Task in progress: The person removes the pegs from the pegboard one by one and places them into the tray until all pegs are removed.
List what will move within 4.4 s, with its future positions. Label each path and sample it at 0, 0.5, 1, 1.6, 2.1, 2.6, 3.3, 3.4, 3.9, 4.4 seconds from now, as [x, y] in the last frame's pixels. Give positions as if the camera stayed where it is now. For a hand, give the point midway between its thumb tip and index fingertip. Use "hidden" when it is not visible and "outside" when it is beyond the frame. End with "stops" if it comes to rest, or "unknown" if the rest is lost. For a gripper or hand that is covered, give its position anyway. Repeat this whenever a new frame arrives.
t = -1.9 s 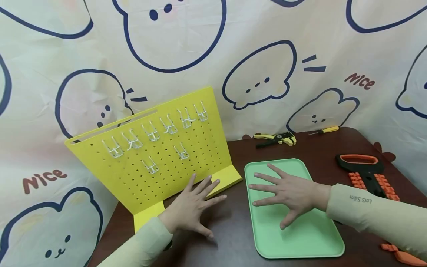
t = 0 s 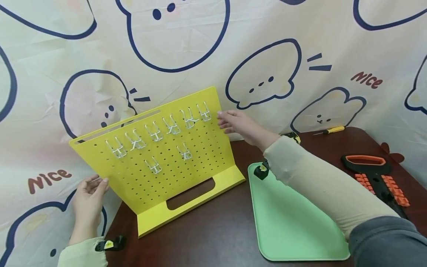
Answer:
white metal peg hook: [205, 114] [205, 114] [204, 112] [204, 112] [212, 114] [246, 131] [262, 164] [261, 165] [258, 167] [257, 168]
right hand: [213, 117] [203, 115] [200, 115] [199, 118] [211, 121] [245, 144] [261, 171] [260, 172] [256, 174] [254, 168]

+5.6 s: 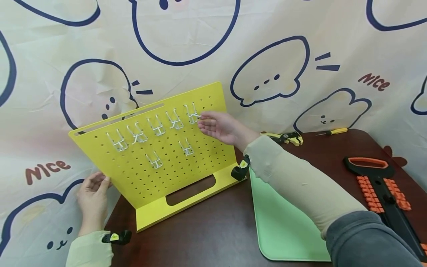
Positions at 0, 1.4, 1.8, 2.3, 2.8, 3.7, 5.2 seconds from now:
white metal peg hook: [193, 116] [206, 114] [233, 126] [267, 142] [276, 156] [274, 169] hidden
right hand: [196, 115] [209, 122] [235, 134] [267, 151] [276, 165] [272, 180] [197, 128]

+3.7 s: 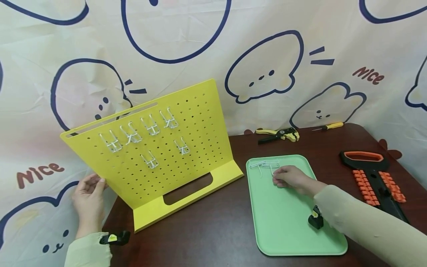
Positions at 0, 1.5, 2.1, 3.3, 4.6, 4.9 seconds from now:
white metal peg hook: [169, 121] [169, 121] [168, 119] [201, 117] [278, 143] [281, 150]
right hand: [269, 176] [192, 126] [162, 123] [201, 128] [277, 152] [280, 158]

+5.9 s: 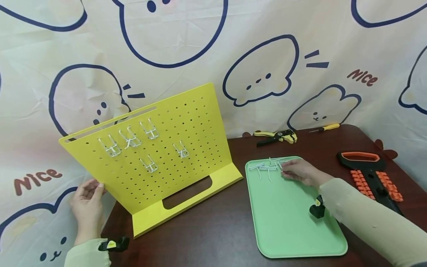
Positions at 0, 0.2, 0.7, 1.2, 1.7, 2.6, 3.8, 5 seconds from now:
white metal peg hook: [151, 131] [151, 131] [151, 131] [151, 131] [151, 131] [149, 130] [191, 125] [286, 148]
right hand: [277, 167] [278, 167] [249, 145] [212, 137] [179, 133] [145, 137] [191, 135] [285, 154]

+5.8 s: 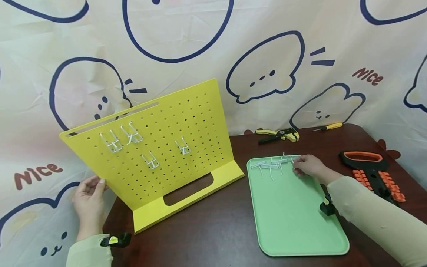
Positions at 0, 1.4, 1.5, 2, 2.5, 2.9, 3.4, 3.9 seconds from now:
right hand: [289, 166] [238, 126] [230, 124] [193, 123] [154, 130] [130, 142] [118, 144] [126, 150]

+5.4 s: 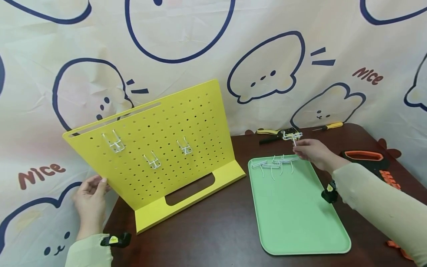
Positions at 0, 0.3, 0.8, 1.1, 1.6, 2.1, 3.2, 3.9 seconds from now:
white metal peg hook: [292, 136] [298, 149] [297, 157] [296, 158] [295, 158] [294, 158] [298, 159] [297, 163]
right hand: [289, 146] [294, 157] [294, 165] [293, 167] [292, 168] stops

